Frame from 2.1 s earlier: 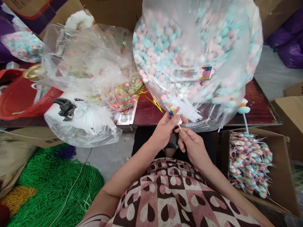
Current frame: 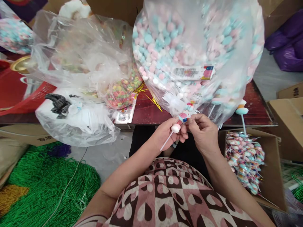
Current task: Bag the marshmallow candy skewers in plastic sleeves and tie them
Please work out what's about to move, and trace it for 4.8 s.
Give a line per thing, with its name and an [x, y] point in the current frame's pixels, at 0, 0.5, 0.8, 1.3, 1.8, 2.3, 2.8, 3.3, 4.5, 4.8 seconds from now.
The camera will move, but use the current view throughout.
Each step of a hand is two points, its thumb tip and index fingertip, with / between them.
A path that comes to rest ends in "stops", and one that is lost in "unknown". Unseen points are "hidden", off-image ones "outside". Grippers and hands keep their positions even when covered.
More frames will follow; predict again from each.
pastel marshmallow skewer: [176, 127] hidden hidden hidden hidden [175, 116] [171, 109] [170, 109] [160, 110] [157, 110]
clear printed plastic sleeve: [187, 112] [183, 108] [193, 104] [186, 110] [189, 105] [177, 95] [170, 93] [167, 99] [154, 104] [153, 106]
left hand: [181, 117]/[183, 126] [182, 122]/[180, 110] [181, 125]/[185, 113] [179, 123]/[180, 111] [181, 124]/[182, 112] [176, 115]/[174, 107] [171, 113]/[169, 108] [167, 113]/[167, 109] [157, 99]/[160, 97] [161, 104]/[163, 103]
right hand: [188, 118]/[189, 120] [183, 119]/[184, 118] [183, 117]/[184, 120] [182, 122]/[183, 124] [186, 116]/[186, 121] [183, 119]/[181, 120] [170, 130]/[168, 130] [172, 130]/[168, 129] stops

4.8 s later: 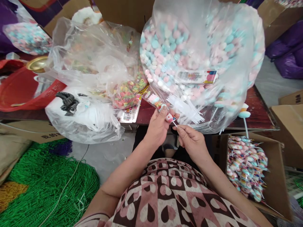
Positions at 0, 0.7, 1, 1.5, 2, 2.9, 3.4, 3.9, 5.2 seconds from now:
pastel marshmallow skewer: [162, 110] [170, 107] [167, 107] [168, 107] [171, 107] [178, 112] [146, 102] [130, 102] hidden
clear printed plastic sleeve: [159, 106] [168, 103] [166, 105] [167, 105] [170, 105] [179, 111] [146, 100] [130, 101] hidden
gold twist tie: hidden hidden hidden hidden hidden hidden hidden [154, 97] [144, 112]
left hand: [167, 104]/[168, 104] [179, 115]/[180, 120] [186, 120]/[181, 129] [170, 110]/[179, 108] [183, 116]/[185, 112] [176, 123]/[173, 129] [148, 112]/[151, 119] [135, 108]/[141, 115] unknown
right hand: [178, 128]/[172, 129] [181, 127]/[176, 128] [185, 127]/[179, 125] [183, 128]/[177, 127] [177, 130]/[176, 141] [170, 116]/[174, 108] [155, 106]/[154, 105] [158, 100]/[157, 100] [152, 115]/[153, 116]

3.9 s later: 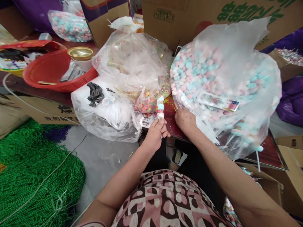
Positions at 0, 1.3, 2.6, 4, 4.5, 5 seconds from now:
pastel marshmallow skewer: [160, 108] hidden [202, 125] [199, 119] [207, 122] [199, 128]
clear printed plastic sleeve: [160, 107] hidden [203, 124] [200, 118] [210, 121] [199, 128]
gold twist tie: [175, 108] [169, 121] [190, 137] [189, 131] [191, 130] [200, 121]
right hand: [178, 112]/[176, 112] [177, 125]/[176, 127] [192, 138]/[186, 134] [190, 131]/[191, 136] [194, 132]/[196, 136] [201, 123]/[201, 125]

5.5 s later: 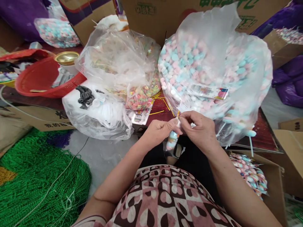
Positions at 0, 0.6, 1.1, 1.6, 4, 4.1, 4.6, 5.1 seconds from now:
pastel marshmallow skewer: [173, 137] [181, 128] [250, 152] [271, 185] hidden hidden hidden hidden
clear printed plastic sleeve: [172, 138] [181, 130] [249, 151] [272, 185] hidden hidden hidden hidden
gold twist tie: [178, 115] [183, 118] [252, 160] hidden hidden hidden hidden hidden
small clear bag of colorful gummy candies: [138, 98] [138, 98] [138, 98] [138, 98] [161, 95] [161, 95] [163, 87] [162, 88]
left hand: [176, 116]/[172, 137] [174, 133]/[182, 135] [200, 147]/[203, 151] [193, 138]/[198, 140] [165, 102]/[158, 87] [164, 102]/[157, 88] [163, 90]/[159, 81] [147, 103]/[144, 100]
right hand: [182, 119]/[178, 121] [185, 120]/[184, 121] [255, 159]/[243, 156] unknown

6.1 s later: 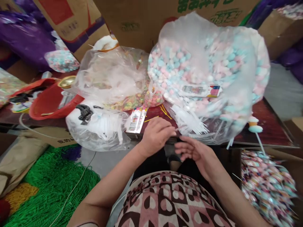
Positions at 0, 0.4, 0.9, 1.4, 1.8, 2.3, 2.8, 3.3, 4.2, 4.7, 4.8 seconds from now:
clear printed plastic sleeve: [174, 137] [196, 140] [197, 143] [202, 140] [217, 146] [205, 129] [202, 129] [202, 132] [203, 136] stops
pastel marshmallow skewer: [254, 124] [254, 124] [254, 124] [254, 124] [254, 124] [251, 119] [269, 135] [246, 138] [256, 143] [246, 147] [257, 148]
left hand: [173, 133]/[173, 131] [189, 142]/[187, 135] [193, 146]/[189, 145] [192, 137]/[190, 140] [202, 133]/[199, 142] [195, 125]/[187, 133] [189, 126]/[184, 135] [188, 127]/[184, 135] [192, 130]/[185, 138] [192, 131]/[187, 140] [192, 131]/[188, 140]
right hand: [193, 142]/[180, 140] [201, 136]/[194, 137] [203, 134]/[199, 142] [215, 136]/[210, 143] [233, 140]/[232, 157] [257, 135]/[254, 138] [297, 157]/[294, 159] [280, 159]/[276, 159] [277, 162]/[279, 161] [278, 166]/[276, 163] [285, 168]/[285, 165]

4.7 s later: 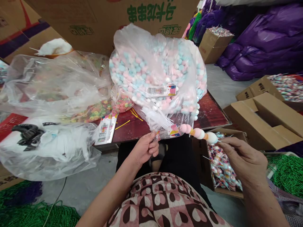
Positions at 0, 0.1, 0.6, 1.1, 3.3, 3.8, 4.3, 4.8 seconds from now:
clear printed plastic sleeve: [169, 132] [169, 133] [168, 134] [165, 134] [153, 146] [146, 129] [161, 138] [157, 135]
pastel marshmallow skewer: [199, 134] [205, 133] [196, 137] [195, 137] hidden [176, 124] [166, 111] [159, 115]
left hand: [157, 130]/[156, 139] [157, 130]/[157, 139] [157, 131]/[155, 139] [154, 130]/[151, 139] [147, 136]/[144, 149] [134, 127]/[136, 136] [145, 132]/[147, 137] [144, 132]/[147, 138]

